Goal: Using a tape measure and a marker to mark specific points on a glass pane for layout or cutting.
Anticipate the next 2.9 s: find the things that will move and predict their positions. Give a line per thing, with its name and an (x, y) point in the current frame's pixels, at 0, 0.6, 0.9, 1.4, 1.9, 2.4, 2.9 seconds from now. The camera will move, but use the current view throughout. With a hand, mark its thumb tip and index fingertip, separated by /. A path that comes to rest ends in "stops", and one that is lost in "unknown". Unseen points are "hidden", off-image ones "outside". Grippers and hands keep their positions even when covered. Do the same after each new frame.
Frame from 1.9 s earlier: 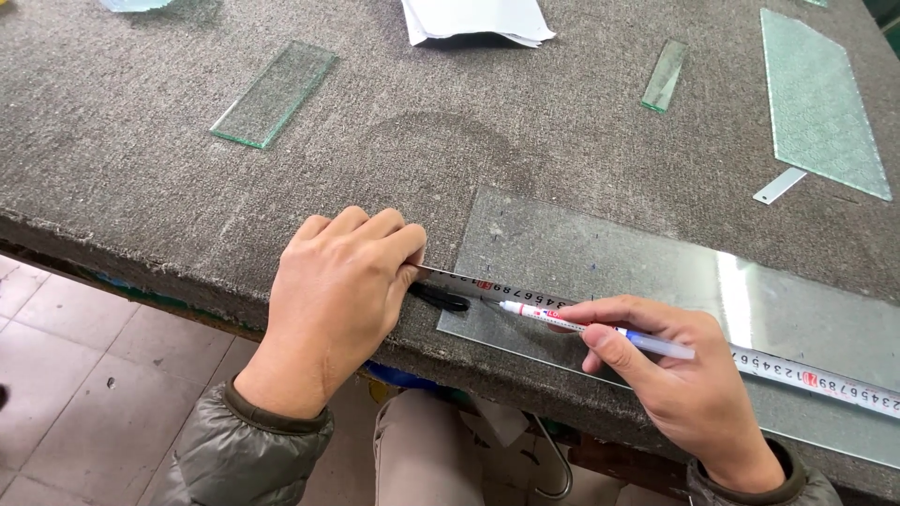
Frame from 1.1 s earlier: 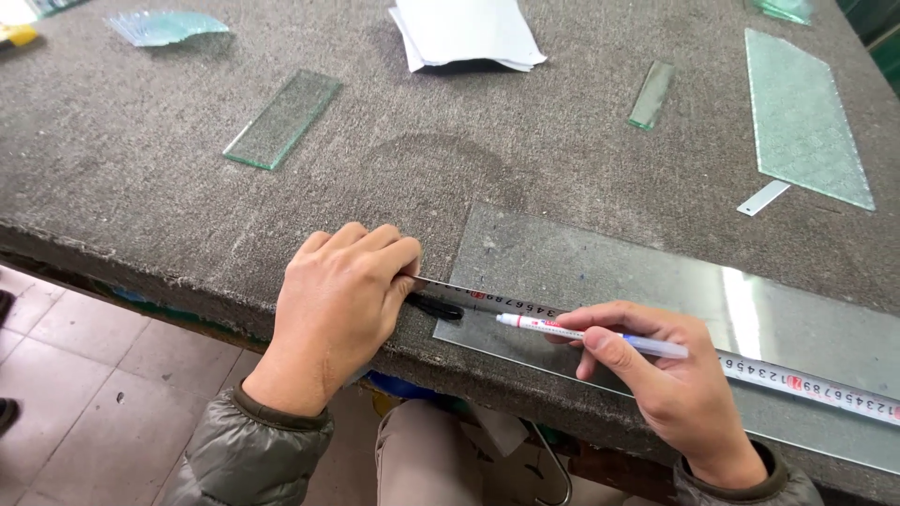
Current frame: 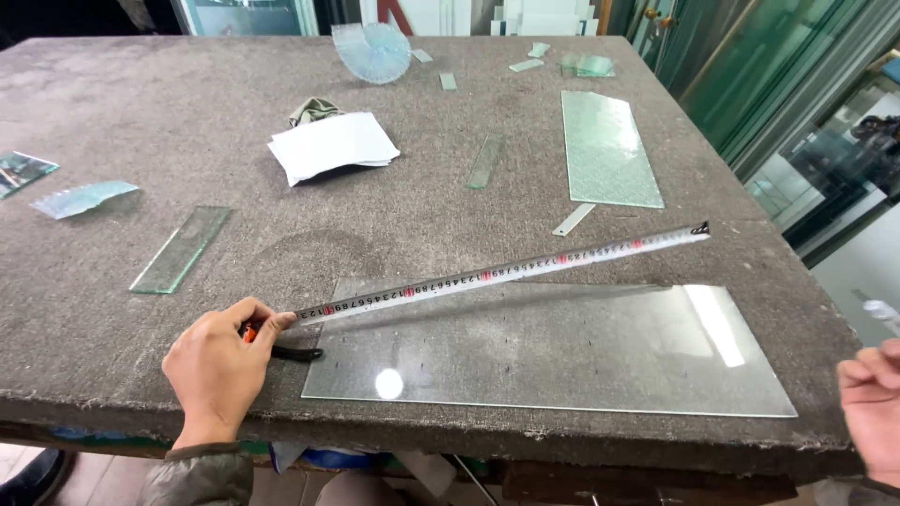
orange tape measure with steel blade: (478, 277) (447, 279) (442, 279) (439, 281) (471, 281) (498, 294) (472, 295)
white marker pen with blue end: (861, 392) (866, 347) (873, 348) (874, 348) (862, 347) stops
left hand: (290, 311)/(274, 331) (284, 308)/(262, 322) (284, 307)/(260, 322) (281, 308)/(259, 322) (316, 288)/(306, 295) (332, 283)/(319, 295) (307, 288)/(295, 291)

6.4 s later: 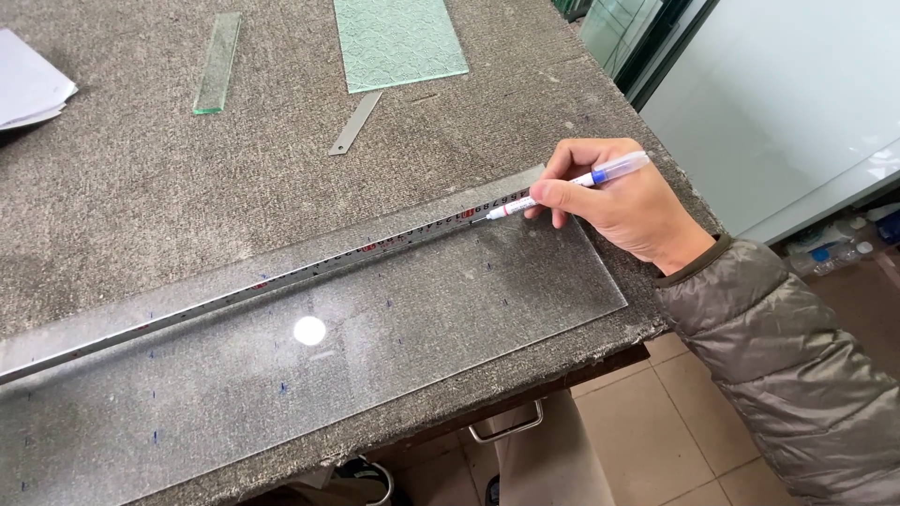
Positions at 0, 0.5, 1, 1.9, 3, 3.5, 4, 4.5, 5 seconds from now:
orange tape measure with steel blade: hidden hidden (271, 282) (257, 296) (258, 295) (265, 292) (249, 294) (263, 294) (263, 292)
white marker pen with blue end: (565, 188) (566, 188) (559, 194) (467, 237) (467, 235) (472, 232) (421, 238) (361, 260) (362, 265)
right hand: (527, 195)/(536, 202) (525, 195)/(534, 203) (540, 202)/(529, 201) (449, 245)/(441, 244) (448, 243)/(440, 243) (454, 237)/(448, 239) (408, 246)/(403, 244) (348, 258)/(344, 268) (351, 265)/(343, 269)

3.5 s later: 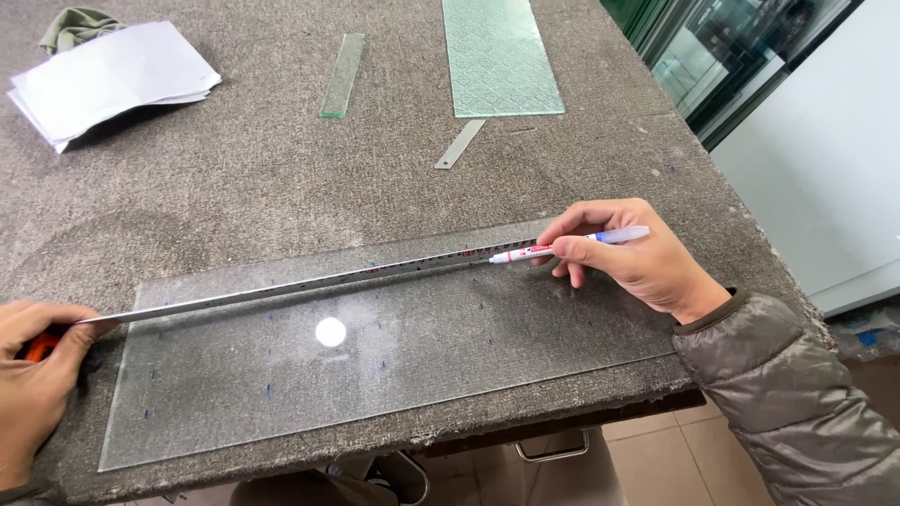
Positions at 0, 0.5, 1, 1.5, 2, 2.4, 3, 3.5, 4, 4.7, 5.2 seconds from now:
orange tape measure with steel blade: (337, 277) (335, 274) (349, 276) (350, 274) (353, 274) (352, 276) (359, 275) (365, 273) (366, 271) (338, 278) (353, 275)
white marker pen with blue end: (567, 246) (529, 242) (473, 253) (468, 259) (467, 260) (466, 263) (471, 261) (485, 251) (469, 243) (428, 262) (388, 281)
left hand: (101, 316)/(99, 323) (101, 310)/(101, 319) (101, 313)/(105, 321) (111, 311)/(107, 319) (111, 312)/(108, 321) (107, 313)/(107, 325) (104, 314)/(106, 322) (116, 317)/(115, 322) (131, 309)/(131, 316) (116, 329)/(104, 330) (121, 324)/(106, 326)
right hand: (551, 248)/(541, 249) (516, 247)/(509, 245) (464, 249)/(454, 258) (458, 257)/(447, 260) (458, 259)/(448, 261) (458, 263)/(448, 266) (463, 258)/(451, 262) (483, 244)/(469, 253) (473, 237)/(451, 242) (433, 254)/(415, 254) (382, 282)/(367, 279)

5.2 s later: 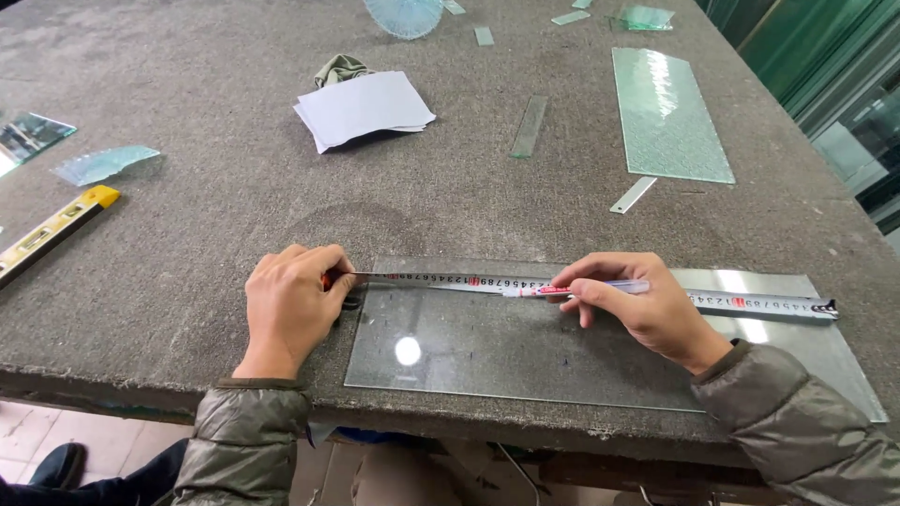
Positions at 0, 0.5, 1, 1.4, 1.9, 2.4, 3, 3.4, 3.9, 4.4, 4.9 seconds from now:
orange tape measure with steel blade: (520, 284) (483, 276) (476, 277) (476, 276) (477, 277) (477, 276) (480, 277) (481, 277) (479, 277) (481, 276) (469, 274)
white marker pen with blue end: (574, 290) (558, 271) (553, 277) (549, 279) (549, 279) (550, 279) (556, 274) (557, 276) (557, 276) (557, 275) (545, 271)
right hand: (569, 289)/(554, 285) (557, 263)/(541, 263) (550, 274)/(535, 271) (549, 275)/(533, 272) (549, 275)/(535, 273) (546, 277)/(532, 274) (554, 267)/(538, 267) (557, 267)/(541, 267) (556, 269)/(541, 268) (558, 268)/(543, 267) (547, 263)/(531, 265)

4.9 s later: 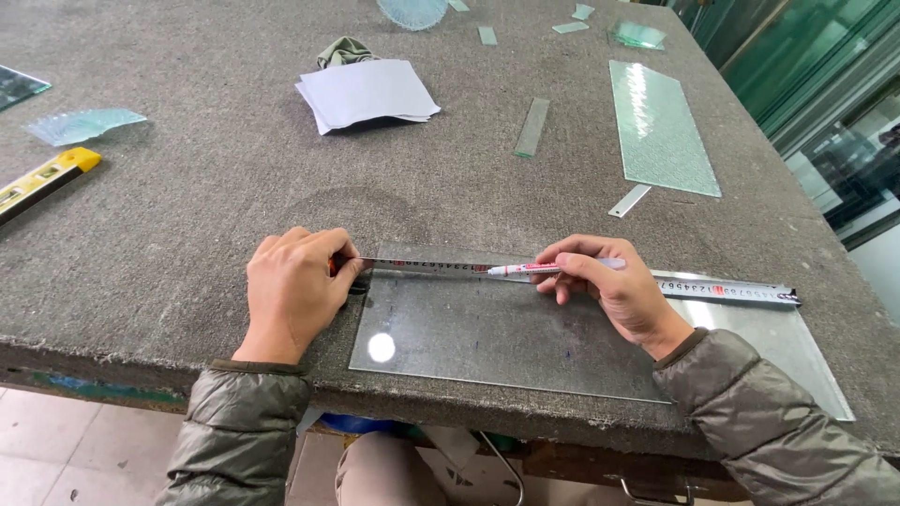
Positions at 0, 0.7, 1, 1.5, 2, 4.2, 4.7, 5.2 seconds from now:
orange tape measure with steel blade: (475, 267) (598, 286) (591, 285) (588, 285) (585, 284) (337, 177) (358, 197) (478, 295)
white marker pen with blue end: (554, 267) (477, 263) (471, 267) (469, 271) (467, 273) hidden hidden outside
left hand: (352, 264)/(345, 266) (352, 262)/(345, 265) (354, 261)/(346, 268) (355, 262)/(346, 267) (352, 262)/(345, 268) (278, 213)/(274, 227) (291, 220)/(287, 230) (395, 303)/(396, 299)
right hand: (557, 259)/(540, 261) (475, 259)/(461, 256) (472, 266)/(458, 261) (467, 271)/(454, 264) (465, 272)/(452, 266) unknown

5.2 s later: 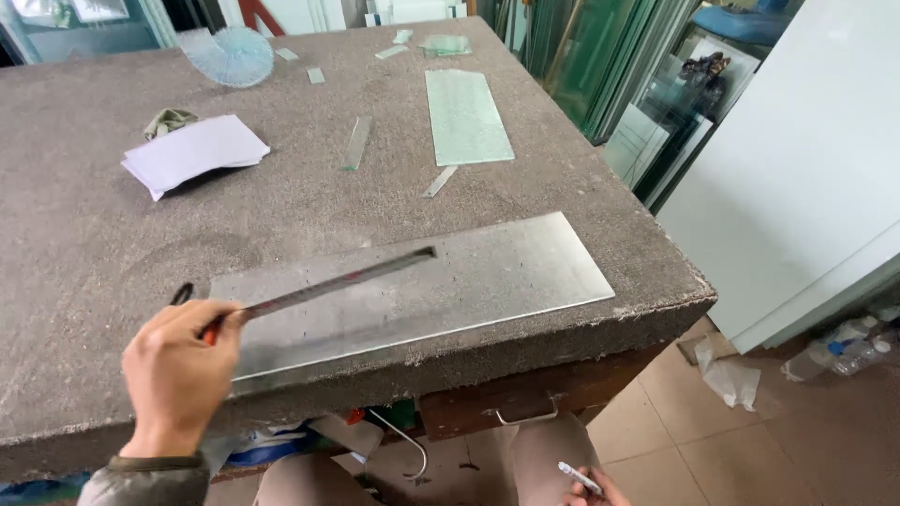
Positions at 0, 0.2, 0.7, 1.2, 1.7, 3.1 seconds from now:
orange tape measure with steel blade: (321, 290) (441, 307) (523, 297) (524, 302) (473, 312) (433, 317)
white marker pen with blue end: (581, 479) (575, 478) (573, 480) (573, 478) (612, 451) (635, 278)
left hand: (239, 316)/(240, 313) (370, 316)/(362, 327) (450, 306)/(443, 324) (455, 312)/(443, 326) (426, 323)/(419, 337) (302, 341)/(283, 355)
right hand: (596, 469)/(583, 470) (590, 469)/(578, 471) (588, 474)/(576, 476) (588, 469)/(575, 472) (624, 412)/(621, 444) (616, 282)/(613, 287)

